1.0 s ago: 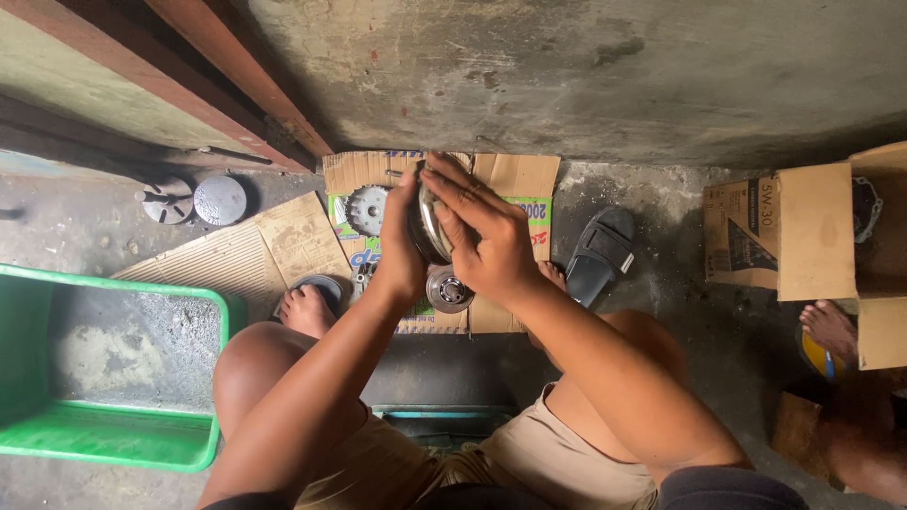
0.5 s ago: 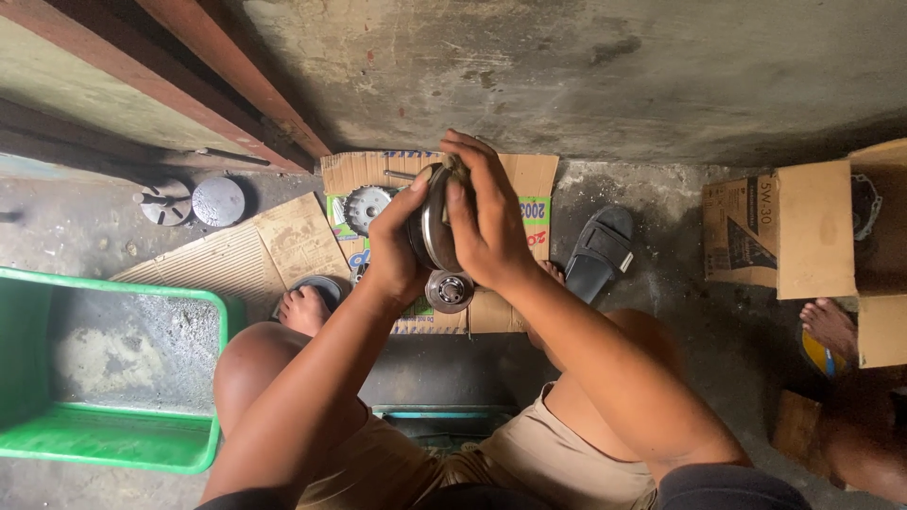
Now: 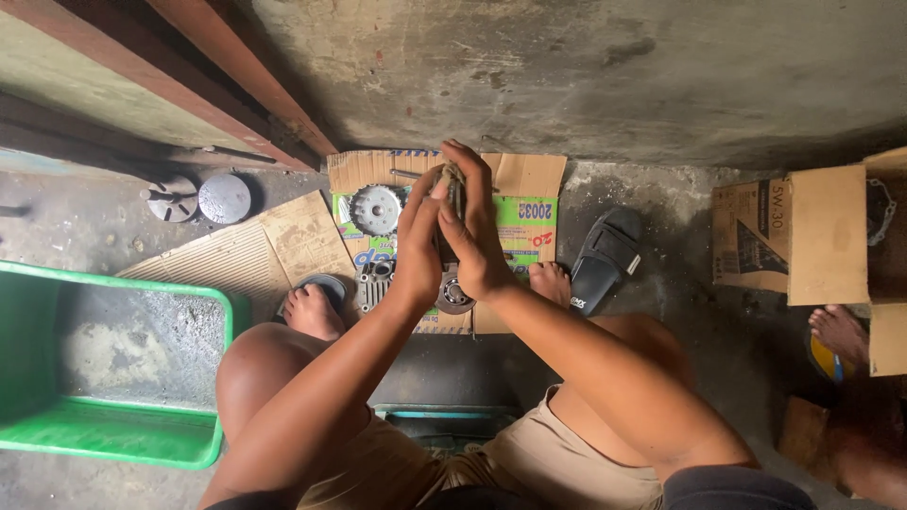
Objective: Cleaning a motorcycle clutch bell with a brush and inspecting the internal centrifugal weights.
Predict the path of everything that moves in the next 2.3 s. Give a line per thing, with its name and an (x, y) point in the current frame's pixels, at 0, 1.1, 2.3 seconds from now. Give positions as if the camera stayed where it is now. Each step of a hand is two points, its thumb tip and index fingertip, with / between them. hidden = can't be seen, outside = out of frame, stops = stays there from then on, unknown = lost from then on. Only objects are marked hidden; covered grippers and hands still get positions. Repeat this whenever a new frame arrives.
round metal clutch bell: (451, 215) (469, 251) (424, 201)
left hand: (441, 191)/(449, 168) (467, 204)/(494, 189) (392, 171)/(433, 143)
right hand: (444, 209)/(444, 146) (474, 200)/(443, 151) (456, 193)/(450, 145)

